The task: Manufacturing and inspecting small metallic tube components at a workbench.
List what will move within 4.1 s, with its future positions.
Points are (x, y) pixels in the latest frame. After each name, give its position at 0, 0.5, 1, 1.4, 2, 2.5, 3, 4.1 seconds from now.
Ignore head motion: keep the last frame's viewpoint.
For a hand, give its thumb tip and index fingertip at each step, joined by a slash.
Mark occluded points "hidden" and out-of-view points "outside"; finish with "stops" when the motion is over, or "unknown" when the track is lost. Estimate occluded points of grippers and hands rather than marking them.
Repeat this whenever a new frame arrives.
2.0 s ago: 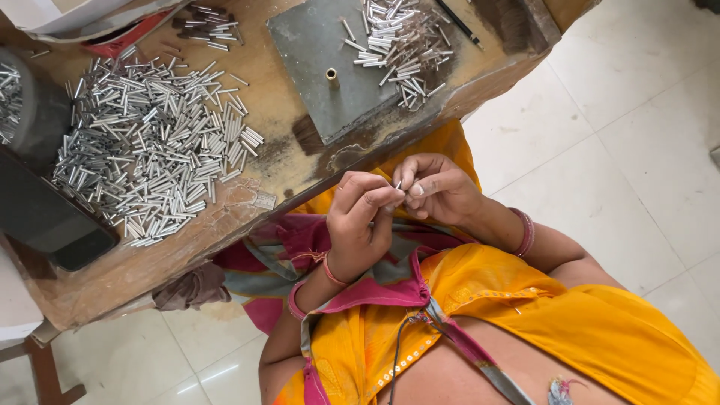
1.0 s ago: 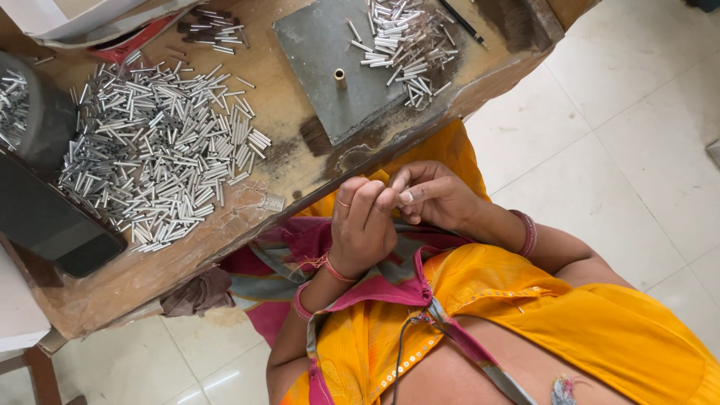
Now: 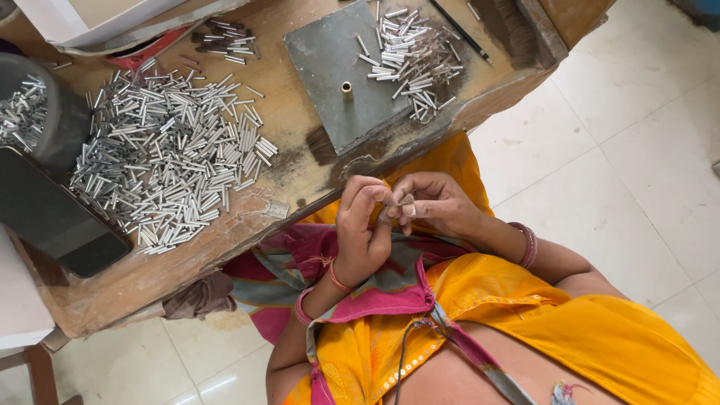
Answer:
left hand: (387, 208)/(391, 199) (387, 206)/(388, 196) (395, 198)/(397, 193) (399, 198)/(401, 195) (403, 198)/(403, 194) (397, 203)/(405, 194) (389, 187)/(382, 184) (385, 191)/(394, 174)
right hand: (411, 208)/(398, 202) (410, 202)/(397, 199) (400, 201)/(395, 201) (399, 203)/(392, 202) (394, 205)/(389, 203) (395, 214)/(383, 203) (407, 194)/(400, 192) (412, 186)/(403, 184)

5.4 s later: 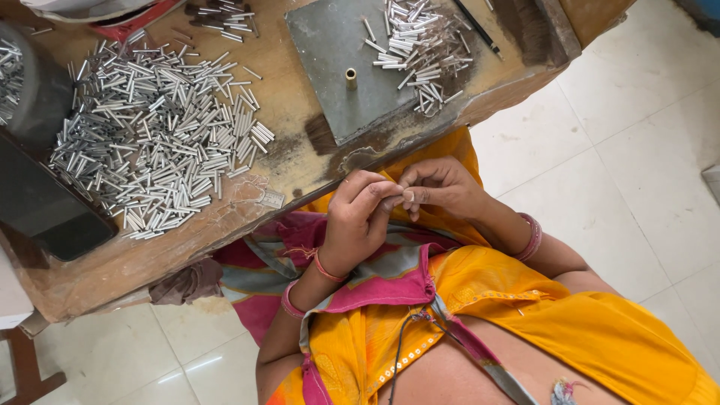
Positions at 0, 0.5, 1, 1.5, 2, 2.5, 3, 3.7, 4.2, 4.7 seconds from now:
left hand: (394, 195)/(397, 186) (392, 197)/(394, 190) (389, 204)/(392, 200) (390, 211)/(401, 201) (372, 192)/(380, 174) (372, 191)/(379, 181) (321, 164)/(319, 149) (301, 154)/(304, 122) (311, 132)/(303, 123) (351, 195)/(344, 156)
right hand: (412, 192)/(404, 195) (411, 195)/(403, 196) (382, 217)/(376, 205) (377, 221)/(369, 215) (403, 180)/(398, 183) (403, 185)/(389, 183) (387, 151)/(385, 152) (333, 138)/(325, 122) (320, 128)/(317, 123) (370, 169)/(367, 167)

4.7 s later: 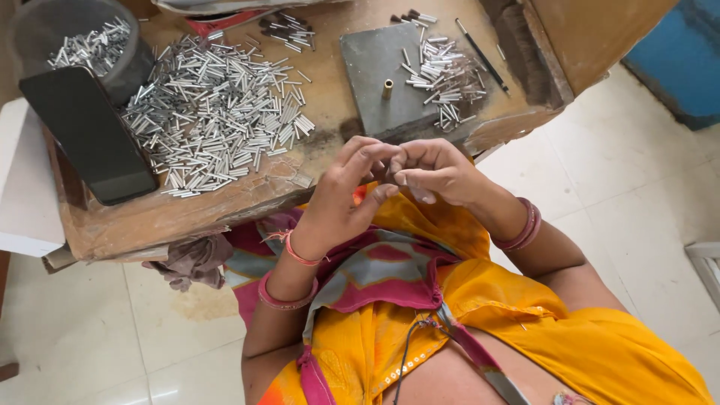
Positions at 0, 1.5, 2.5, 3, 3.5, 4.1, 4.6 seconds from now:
left hand: (389, 185)/(390, 150) (428, 190)/(427, 197) (444, 189)/(441, 200) (417, 376)/(443, 375) (394, 391)/(400, 396) (471, 248)/(474, 232) (380, 125)/(363, 108)
right hand: (401, 175)/(398, 174) (436, 187)/(436, 183) (451, 183)/(448, 183) (453, 178)/(451, 175) (435, 154)/(438, 146) (439, 142)/(440, 140) (451, 147)/(455, 143)

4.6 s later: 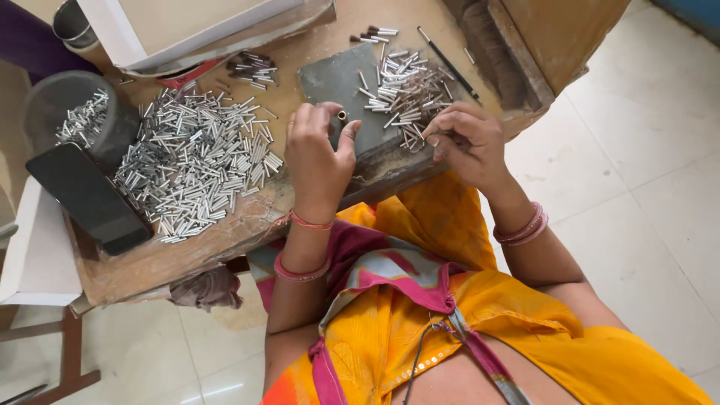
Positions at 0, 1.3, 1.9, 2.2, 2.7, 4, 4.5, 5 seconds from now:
left hand: (355, 123)/(336, 108) (364, 130)/(354, 123) (362, 130)/(352, 122) (364, 130)/(353, 116) (394, 169)/(389, 167) unknown
right hand: (432, 135)/(435, 129) (377, 136)/(355, 113) (369, 129)/(354, 108) (363, 111)/(364, 107) (410, 159)/(406, 160) (433, 105)/(437, 103) (432, 101)/(435, 100) (439, 112)/(440, 110)

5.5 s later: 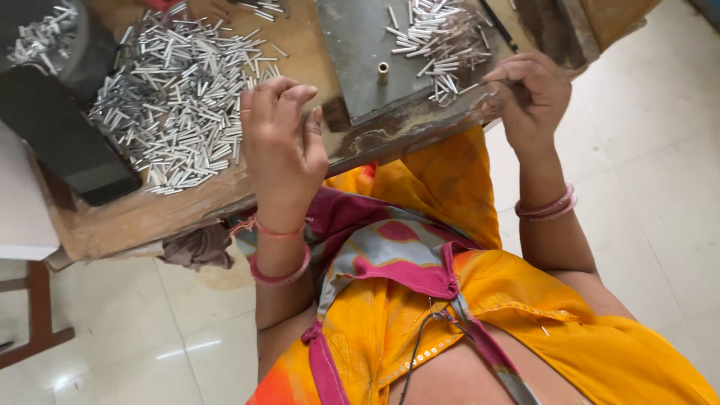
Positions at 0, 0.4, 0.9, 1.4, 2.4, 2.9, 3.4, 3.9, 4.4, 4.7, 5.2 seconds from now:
small silver metal tube: hidden hidden hidden (427, 150) (436, 160) (440, 165) (443, 167) stops
left hand: (318, 109)/(313, 98) (288, 117)/(295, 103) (298, 118)/(299, 101) (416, 151)/(420, 146) (431, 178)/(443, 166) (433, 167)/(426, 162) (437, 173)/(427, 170) (439, 175)/(430, 172) stops
right hand: (491, 80)/(494, 79) (492, 88)/(496, 85) (495, 86)/(498, 84) (444, 159)/(440, 157) (461, 176)/(445, 166) (470, 169)/(464, 162) (466, 170)/(460, 164) (466, 170)/(458, 163) (461, 174)/(457, 166) (459, 172)/(456, 164) (454, 172)/(452, 166)

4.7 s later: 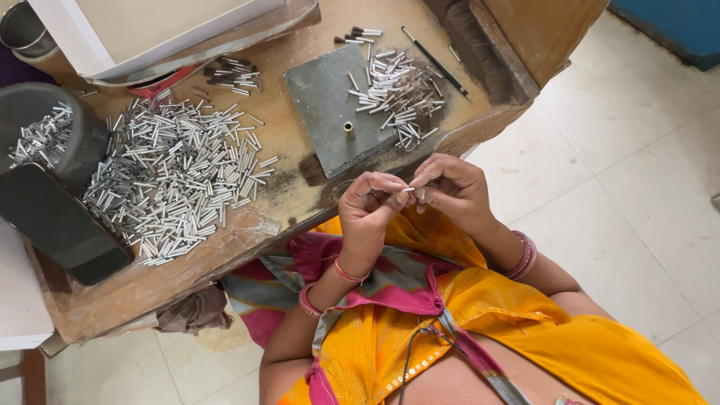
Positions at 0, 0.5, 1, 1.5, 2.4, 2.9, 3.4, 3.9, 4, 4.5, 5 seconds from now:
left hand: (404, 193)/(397, 190) (406, 194)/(398, 190) (408, 195)/(401, 192) (400, 190)/(405, 185) (404, 193)/(402, 190) (383, 194)/(378, 190) (400, 205)/(397, 199) (398, 204)/(399, 194) (399, 204)/(401, 195) (403, 203)/(407, 193) (404, 203)/(410, 194)
right hand: (423, 191)/(419, 184) (420, 191)/(417, 185) (422, 194)/(416, 189) (431, 192)/(426, 188) (429, 198)/(422, 193) (427, 202)/(418, 197) (424, 204)/(419, 196) (415, 205)/(410, 199) (412, 206)/(410, 200) (413, 206)/(408, 203) (414, 210)/(409, 207)

